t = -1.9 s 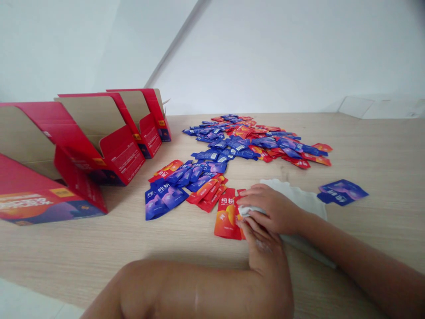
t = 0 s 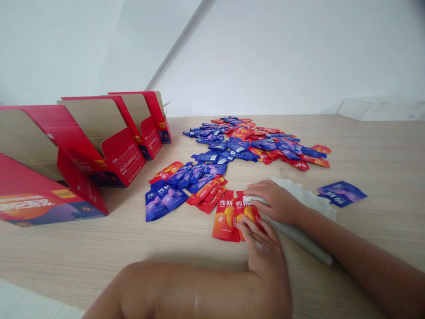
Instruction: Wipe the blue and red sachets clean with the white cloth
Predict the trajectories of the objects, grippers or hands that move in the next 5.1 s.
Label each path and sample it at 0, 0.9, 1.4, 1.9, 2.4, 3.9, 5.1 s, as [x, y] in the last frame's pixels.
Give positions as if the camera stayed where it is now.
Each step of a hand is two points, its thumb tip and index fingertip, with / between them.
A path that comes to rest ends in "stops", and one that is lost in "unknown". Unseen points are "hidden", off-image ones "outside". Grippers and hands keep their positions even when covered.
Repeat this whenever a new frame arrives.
white cloth: [305, 199] [300, 200] [297, 201] [296, 201] stops
right hand: [254, 202]/[244, 197] [251, 210]/[240, 204] [249, 215]/[238, 207] [249, 214]/[238, 207] [250, 215]/[237, 207] [251, 213]/[236, 208] [252, 214]/[238, 211]

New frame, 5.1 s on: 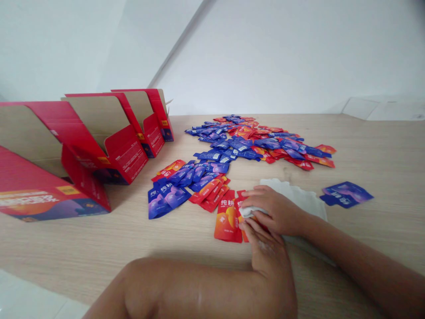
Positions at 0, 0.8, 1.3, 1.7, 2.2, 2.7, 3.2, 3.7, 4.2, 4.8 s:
white cloth: [298, 199] [307, 199] [306, 199] [302, 200] [299, 200] [301, 199] [306, 199] [309, 198] stops
right hand: [255, 213]/[241, 210] [259, 203]/[247, 201] [257, 203]/[246, 199] [255, 211]/[243, 207] [255, 213]/[242, 209] [257, 208]/[244, 203] [259, 202]/[247, 197] [259, 200]/[248, 195] [257, 202]/[246, 198] [258, 199]/[249, 195]

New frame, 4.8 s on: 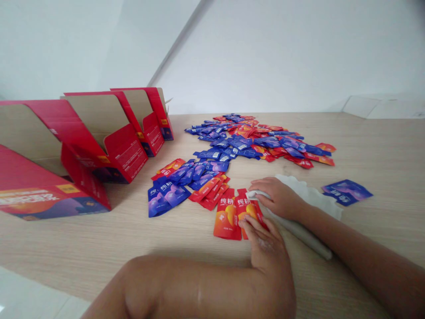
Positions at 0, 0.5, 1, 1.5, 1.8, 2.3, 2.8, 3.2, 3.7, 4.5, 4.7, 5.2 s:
right hand: [258, 197]/[248, 193] [256, 201]/[246, 198] [256, 203]/[245, 201] stops

